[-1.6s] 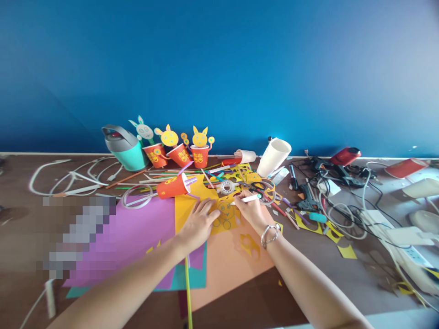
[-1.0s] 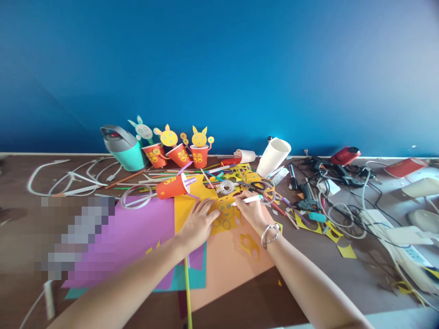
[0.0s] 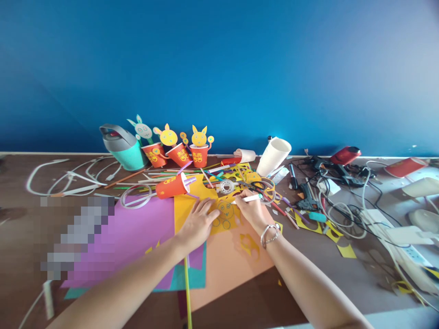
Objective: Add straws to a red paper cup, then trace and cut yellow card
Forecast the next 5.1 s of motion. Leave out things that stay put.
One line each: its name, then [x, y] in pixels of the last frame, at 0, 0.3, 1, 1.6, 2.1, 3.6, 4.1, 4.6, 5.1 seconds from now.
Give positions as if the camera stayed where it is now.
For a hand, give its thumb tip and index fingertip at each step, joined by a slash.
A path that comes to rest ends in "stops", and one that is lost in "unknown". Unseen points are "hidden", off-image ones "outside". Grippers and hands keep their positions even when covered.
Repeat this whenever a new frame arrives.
white marker pen: [247, 199] [247, 201] [242, 201] [242, 201] [242, 201] [240, 202] [249, 194] [249, 195] [242, 208]
left hand: [206, 218]/[220, 213] [208, 217]/[220, 213] [207, 218]/[220, 213] [208, 217]/[220, 213] [207, 218]/[220, 213] [207, 218]/[220, 213] [206, 217]/[217, 213] [204, 215]/[215, 212] [206, 213]/[214, 206]
right hand: [236, 196]/[241, 202] [234, 195]/[239, 202] [229, 199]/[235, 205] [228, 199]/[234, 205] [227, 199]/[233, 204] [224, 200]/[232, 205] [241, 186]/[245, 197] [239, 187]/[241, 196] [225, 204]/[231, 211]

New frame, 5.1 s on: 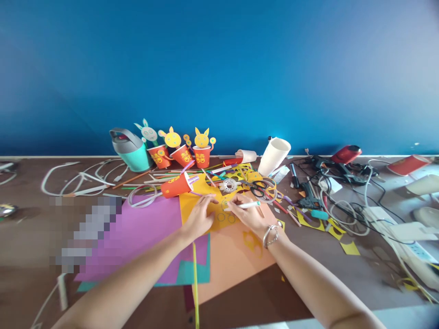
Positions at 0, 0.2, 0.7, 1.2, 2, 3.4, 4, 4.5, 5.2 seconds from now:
right hand: [227, 201]/[234, 208] [226, 201]/[232, 208] [230, 203]/[234, 207] [226, 207]/[234, 209] stops

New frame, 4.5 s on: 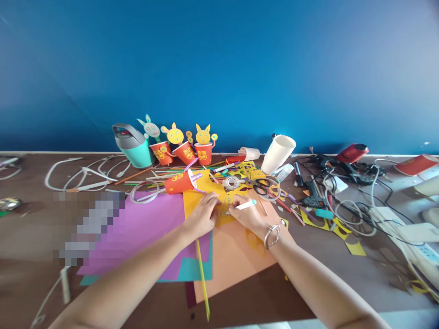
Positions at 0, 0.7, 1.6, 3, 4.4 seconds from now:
left hand: [212, 210]/[222, 206] [212, 211]/[222, 206] [212, 210]/[222, 206] [210, 206]/[219, 203] [220, 214]/[219, 204]

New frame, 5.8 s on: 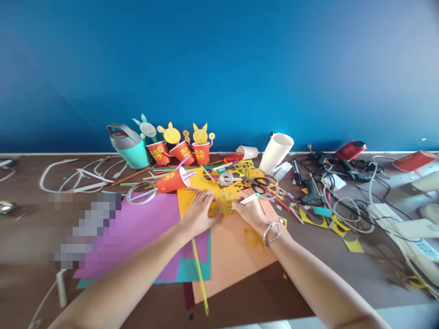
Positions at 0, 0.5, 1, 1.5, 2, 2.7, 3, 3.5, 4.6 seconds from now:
white marker pen: [247, 200] [246, 200] [248, 199] [246, 200] [246, 200] [245, 200] [245, 200] [245, 200] [238, 203]
right hand: [236, 203]/[242, 205] [236, 203]/[240, 206] [236, 202]/[241, 204] [235, 204]/[240, 205] [235, 203]/[240, 206] [233, 203]/[242, 205] [233, 203]/[242, 205] [233, 202]/[241, 205] [224, 203]/[232, 206]

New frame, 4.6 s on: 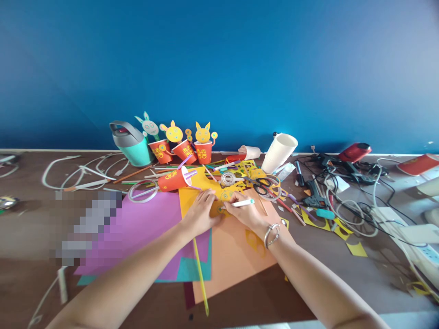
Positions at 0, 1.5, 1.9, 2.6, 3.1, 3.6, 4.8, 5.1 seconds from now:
white marker pen: [239, 204] [246, 198] [258, 194] [266, 192] [255, 197] [255, 195] [250, 197] [250, 196]
left hand: [220, 214]/[219, 203] [220, 215]/[219, 202] [219, 212]/[222, 205] [224, 214]/[228, 203] [224, 216]/[229, 206] [225, 221]/[229, 212] stops
right hand: [226, 203]/[234, 206] [233, 194]/[239, 201] [247, 185]/[251, 196] [255, 182]/[258, 187] [239, 191]/[243, 195] [241, 190]/[247, 197] [237, 197]/[243, 202] [235, 196]/[242, 201]

